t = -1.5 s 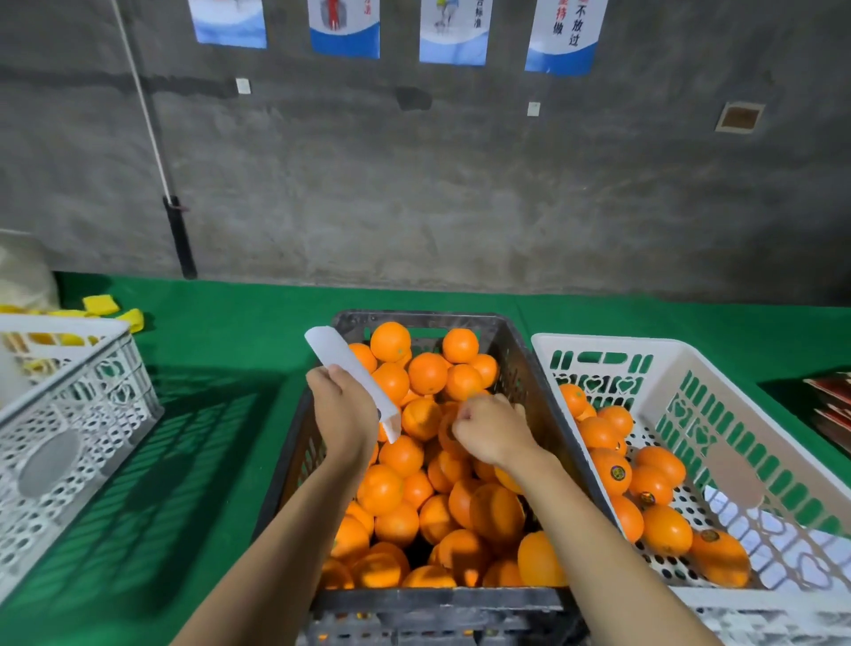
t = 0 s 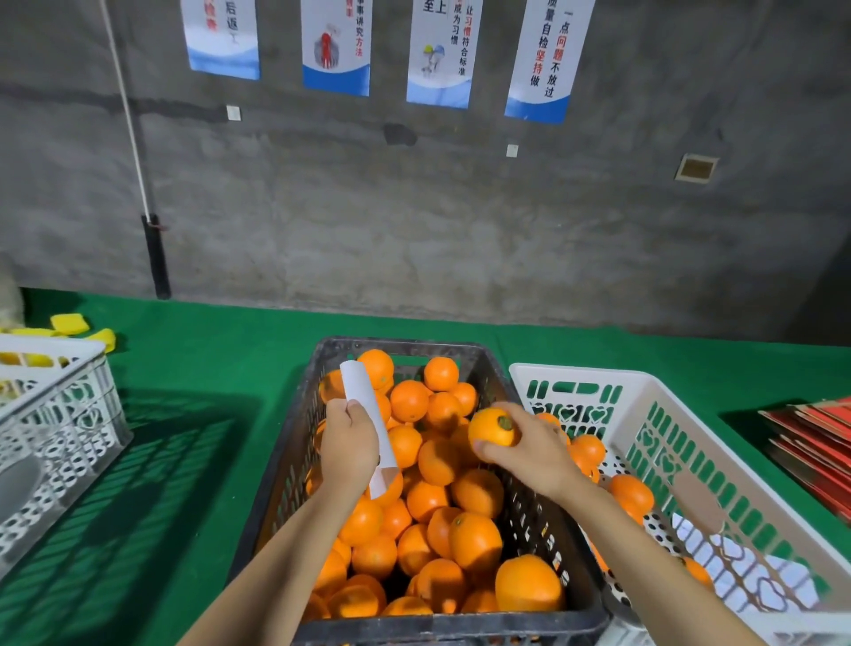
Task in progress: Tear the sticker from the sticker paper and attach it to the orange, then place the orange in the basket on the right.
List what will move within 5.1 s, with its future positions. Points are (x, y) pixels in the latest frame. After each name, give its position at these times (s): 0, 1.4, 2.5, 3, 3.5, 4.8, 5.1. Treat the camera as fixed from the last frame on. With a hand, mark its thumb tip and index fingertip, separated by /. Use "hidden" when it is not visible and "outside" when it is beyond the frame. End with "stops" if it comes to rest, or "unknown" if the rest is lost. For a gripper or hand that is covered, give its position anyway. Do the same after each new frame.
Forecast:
nearly empty white sticker sheet: (368, 424) (407, 426) (369, 410) (394, 435) (364, 422) (374, 428) (376, 430)
yellowish orange: (492, 432) (561, 466) stops
orange: (476, 541) (476, 541) (476, 541) (476, 541) (476, 541) (472, 537) (466, 511)
round holographic sticker: hidden (387, 466) (422, 432) (418, 432) hidden (474, 529) (467, 509)
left hand: (352, 399)/(360, 420) (378, 404)/(385, 408) (415, 416)/(417, 423) (412, 416)/(406, 428) (393, 418)/(376, 424) (398, 426)/(382, 426) (399, 426)/(380, 428)
right hand: (475, 444)/(483, 408) (467, 409)/(457, 405) (423, 428)/(422, 421) (428, 431)/(424, 426) (467, 470)/(481, 488) (461, 564)/(478, 528) (459, 543)/(473, 509)

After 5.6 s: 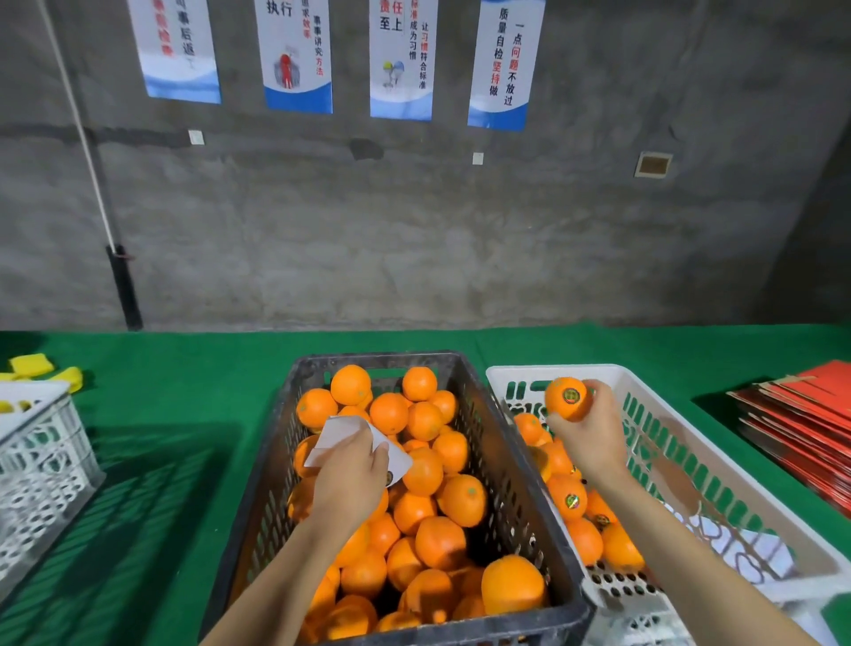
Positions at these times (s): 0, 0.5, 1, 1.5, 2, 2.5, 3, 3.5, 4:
nearly empty white sticker sheet: (356, 445) (360, 440) (343, 431) (355, 443) (354, 448) (352, 460) (348, 457) (322, 430) (342, 407)
orange: (568, 398) (568, 450) (594, 482) stops
round holographic sticker: (388, 477) (388, 477) (388, 477) (403, 454) (413, 453) (411, 461) (409, 468) hidden hidden
left hand: (384, 440)/(373, 459) (377, 440)/(377, 459) (358, 434)/(359, 441) (374, 428)/(381, 446) (399, 450)/(401, 458) (393, 440)/(401, 457) (394, 445)/(404, 471) (368, 444)/(357, 458) (358, 445)/(355, 446)
right hand: (549, 415)/(577, 386) (573, 463)/(583, 441) (391, 444)/(387, 437) (405, 456)/(402, 437) (403, 455)/(401, 437) (409, 461)/(407, 461) (408, 462)/(408, 460) (438, 446)/(437, 461) (425, 466)/(430, 471)

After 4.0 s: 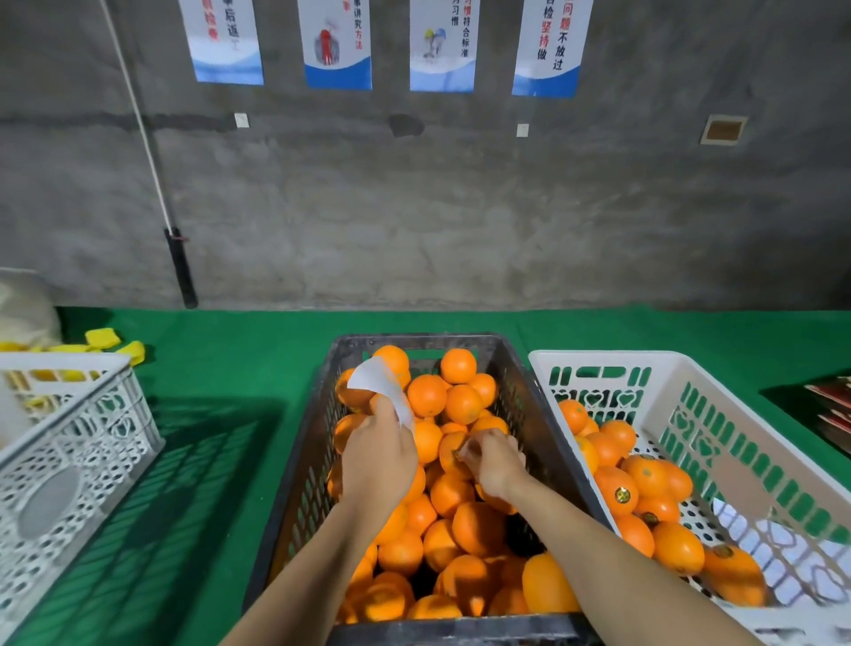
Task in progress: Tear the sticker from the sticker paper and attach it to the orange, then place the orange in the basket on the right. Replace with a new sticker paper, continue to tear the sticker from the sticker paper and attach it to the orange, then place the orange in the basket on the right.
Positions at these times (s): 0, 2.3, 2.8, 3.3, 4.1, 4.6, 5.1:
nearly empty white sticker sheet: (380, 388) (407, 423) (497, 406) (749, 357) outside outside outside
orange: (456, 454) (601, 420) hidden hidden (601, 451) stops
left hand: (396, 426)/(393, 427) (403, 420)/(406, 429) (459, 378)/(485, 383) (688, 320)/(705, 338) outside outside outside
right hand: (463, 450)/(469, 455) (585, 409)/(605, 417) (516, 398)/(511, 371) (833, 320)/(821, 316) outside outside outside

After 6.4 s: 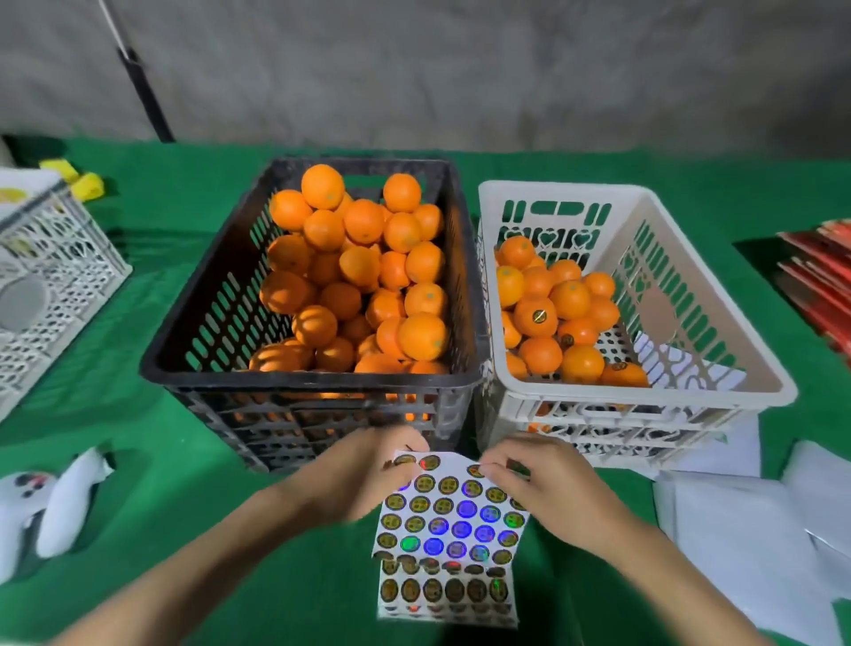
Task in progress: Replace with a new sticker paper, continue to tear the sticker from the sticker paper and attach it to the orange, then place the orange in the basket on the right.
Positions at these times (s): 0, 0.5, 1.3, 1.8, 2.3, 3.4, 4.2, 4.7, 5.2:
full sheet of round holographic stickers: (452, 509) (412, 316) (338, 241) (327, 260) (318, 261) (317, 268) (294, 233) (301, 237) (300, 239)
left hand: (420, 465)/(426, 466) (360, 250)/(365, 245) (326, 202)/(327, 223) (320, 203)/(334, 216) (327, 196)/(298, 235) (312, 211)/(333, 239) (245, 191)/(267, 213) (254, 195)/(273, 224) (256, 198)/(274, 228)
right hand: (484, 468)/(479, 475) (434, 233)/(429, 243) (363, 224)/(365, 211) (336, 212)/(341, 209) (336, 222)/(342, 217) (331, 224)/(327, 222) (407, 281)/(409, 296) (411, 281)/(409, 285) (414, 283)/(409, 280)

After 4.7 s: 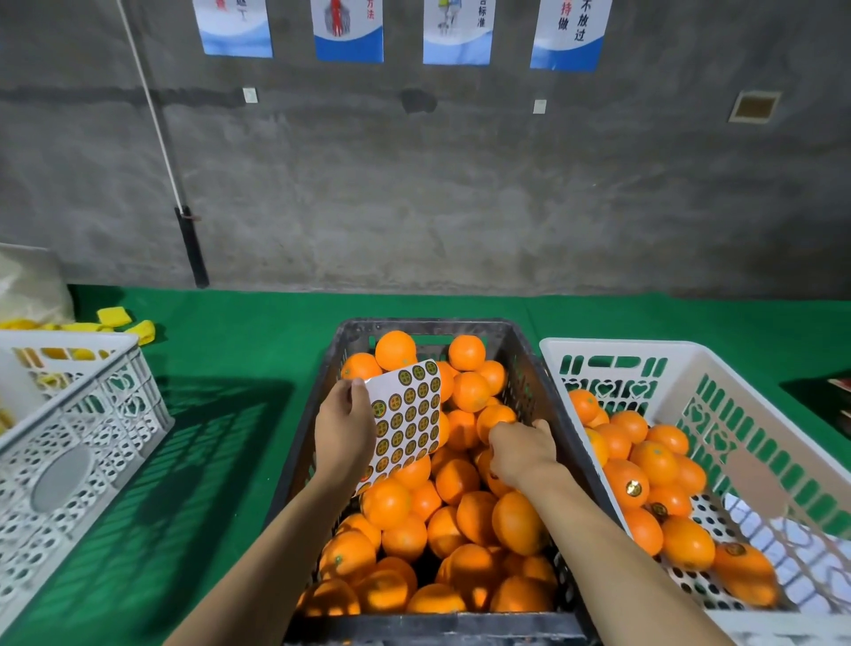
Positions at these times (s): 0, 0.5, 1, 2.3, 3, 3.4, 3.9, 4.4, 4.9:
full sheet of round holographic stickers: (400, 420) (399, 421) (401, 414) (414, 420) (431, 476) (433, 479) (433, 487) (436, 474) (426, 474)
orange: (495, 472) (495, 472) (491, 466) (670, 565) hidden hidden hidden hidden hidden
round holographic sticker: hidden hidden hidden hidden (425, 399) (423, 406) (420, 409) (418, 413) (437, 415)
left hand: (356, 377)/(367, 402) (357, 380)/(368, 407) (357, 378)/(369, 404) (372, 380)/(373, 415) (414, 412)/(423, 436) (412, 414)/(437, 410) (424, 402)/(411, 441) (412, 404)/(397, 436) (393, 394)/(387, 425)
right hand: (495, 451)/(496, 457) (498, 453)/(489, 448) (504, 476)/(508, 470) (500, 389)/(500, 371) (427, 406)/(426, 379) (427, 405)/(423, 395) (427, 412)/(423, 409) (425, 414)/(422, 409) (450, 385)/(448, 391)

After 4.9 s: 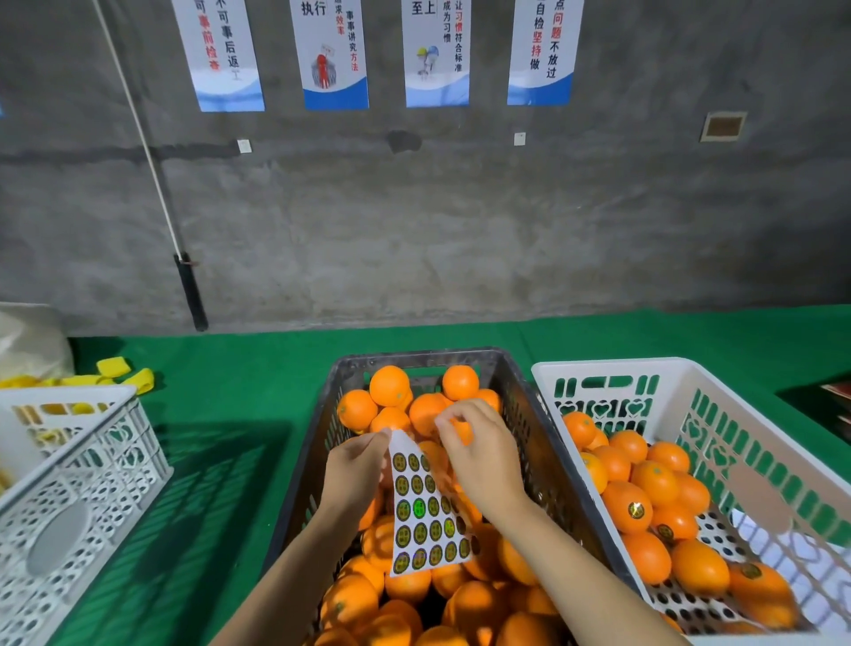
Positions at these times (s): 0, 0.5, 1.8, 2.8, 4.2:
full sheet of round holographic stickers: (423, 510) (375, 453) (384, 454) (390, 441) (406, 447)
orange: (495, 503) (495, 503) (490, 501) (490, 498) (684, 607)
round holographic sticker: (431, 449) (449, 449) hidden hidden hidden
left hand: (386, 430)/(382, 463) (316, 423)/(334, 438) (326, 424)/(344, 436) (328, 421)/(349, 437) (353, 417)/(365, 439)
right hand: (441, 419)/(439, 425) (456, 443)/(454, 454) (511, 509)/(500, 523) (489, 521)/(493, 490) (618, 430)/(637, 390)

